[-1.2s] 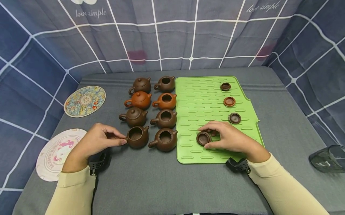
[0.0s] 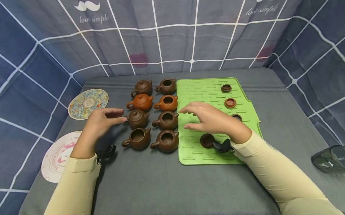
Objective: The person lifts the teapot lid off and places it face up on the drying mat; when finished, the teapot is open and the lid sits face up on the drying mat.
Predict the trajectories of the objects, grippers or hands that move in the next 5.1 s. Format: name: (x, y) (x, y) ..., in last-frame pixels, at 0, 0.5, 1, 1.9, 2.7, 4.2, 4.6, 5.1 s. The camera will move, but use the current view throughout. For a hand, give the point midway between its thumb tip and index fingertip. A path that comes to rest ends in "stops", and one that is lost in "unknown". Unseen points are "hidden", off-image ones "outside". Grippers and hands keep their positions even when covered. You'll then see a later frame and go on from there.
brown clay teapot lid: (136, 115) (136, 115) (134, 116) (131, 119) (189, 108) (208, 119) stops
right hand: (180, 121) (134, 112) (129, 116) (127, 116) (185, 110) (201, 120) (201, 114) (194, 108)

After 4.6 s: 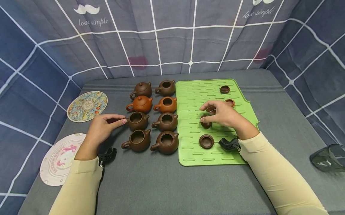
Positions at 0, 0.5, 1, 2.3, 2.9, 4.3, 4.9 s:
orange clay teapot lid: (141, 100) (141, 100) (141, 100) (140, 101) (140, 100) (198, 103) (197, 104)
left hand: (123, 119) (123, 119) (119, 105) (129, 105) stops
right hand: (200, 115) (193, 109) (169, 104) (135, 99) (141, 96) (195, 102) (200, 96)

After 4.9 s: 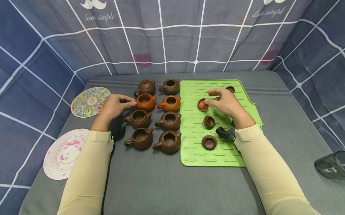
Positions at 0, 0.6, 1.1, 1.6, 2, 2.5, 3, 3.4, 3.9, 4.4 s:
dark brown clay teapot lid: (146, 84) (146, 84) (146, 84) (146, 84) (143, 84) (142, 81) (164, 71) (190, 72) (203, 83) (201, 88)
left hand: (133, 102) (132, 101) (131, 92) (134, 91) stops
right hand: (205, 96) (198, 92) (165, 82) (144, 85) (141, 83) (141, 80) (162, 64) (188, 65) (199, 83) (197, 88)

